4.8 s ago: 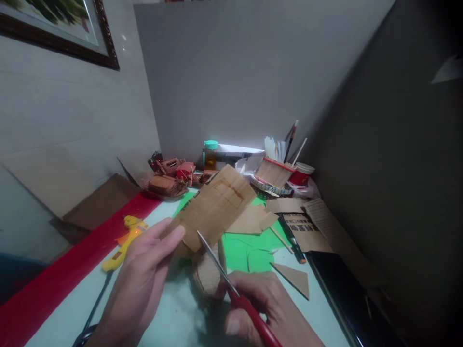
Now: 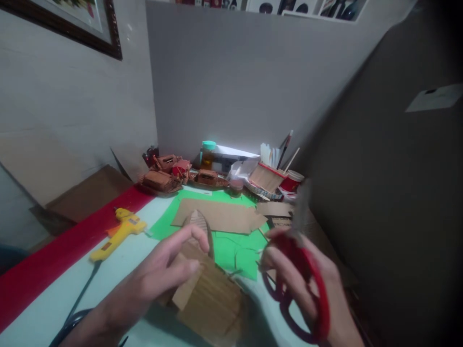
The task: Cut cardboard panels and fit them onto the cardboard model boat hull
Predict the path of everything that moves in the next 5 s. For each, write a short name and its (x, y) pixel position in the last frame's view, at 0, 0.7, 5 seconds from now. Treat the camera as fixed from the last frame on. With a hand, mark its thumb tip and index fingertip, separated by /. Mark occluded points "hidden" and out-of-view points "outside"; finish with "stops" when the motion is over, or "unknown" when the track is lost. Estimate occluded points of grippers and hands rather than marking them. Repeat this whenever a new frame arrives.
red-handled scissors: (295, 253) (260, 259) hidden
rectangular cardboard panel with window outlines: (206, 299) (219, 277) (194, 247)
left hand: (205, 258)/(205, 254) (198, 240)/(200, 214) (186, 226)/(179, 240)
right hand: (264, 244)/(264, 243) (234, 248)/(232, 244) unknown

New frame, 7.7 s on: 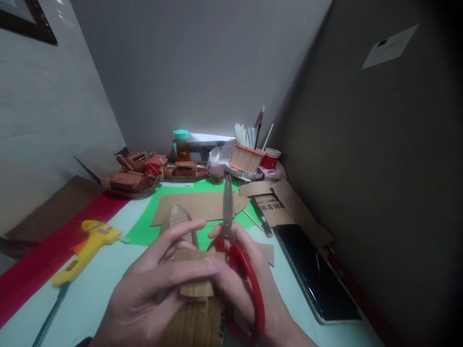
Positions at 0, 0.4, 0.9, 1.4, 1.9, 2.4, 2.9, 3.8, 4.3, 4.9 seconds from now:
red-handled scissors: (231, 251) (225, 250) (219, 274) (221, 273) (214, 279) (215, 272) (217, 267) (231, 251) (240, 242) (276, 219)
rectangular cardboard panel with window outlines: (197, 310) (175, 300) (151, 294) (131, 311) (134, 323) (140, 320) (148, 310) (149, 261) (162, 238) (213, 257)
small rectangular cardboard cutout: hidden hidden (157, 239) (162, 246) (172, 258) (173, 267) (177, 252) hidden hidden hidden
left hand: (195, 274)/(219, 274) (178, 251)/(182, 261) (157, 228)/(159, 235) (151, 235)/(157, 242) (165, 238)/(168, 255) (162, 232)/(173, 237) (161, 227)/(172, 224) (131, 218)/(118, 207) (127, 220)/(118, 209) (170, 243)/(171, 227)
right hand: (194, 265)/(209, 241) (177, 298)/(204, 241) (221, 280)/(212, 264) (231, 271)/(216, 261) (222, 276)/(205, 263) (224, 268)/(206, 259) (226, 260)/(212, 255) unknown

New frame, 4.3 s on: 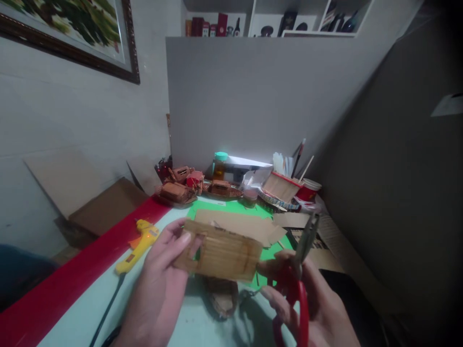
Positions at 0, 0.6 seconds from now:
red-handled scissors: (297, 278) (338, 262)
rectangular cardboard panel with window outlines: (219, 253) (267, 286)
left hand: (193, 229)/(187, 217) (227, 260)/(222, 244)
right hand: (263, 280)/(273, 260) (304, 256)/(307, 243)

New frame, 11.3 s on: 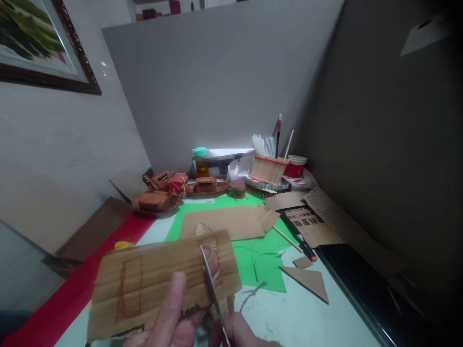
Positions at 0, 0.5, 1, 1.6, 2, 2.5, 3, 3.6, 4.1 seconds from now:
rectangular cardboard panel with window outlines: hidden hidden (176, 279) (204, 309) (203, 303) (220, 270) (215, 278) (215, 280) (213, 286)

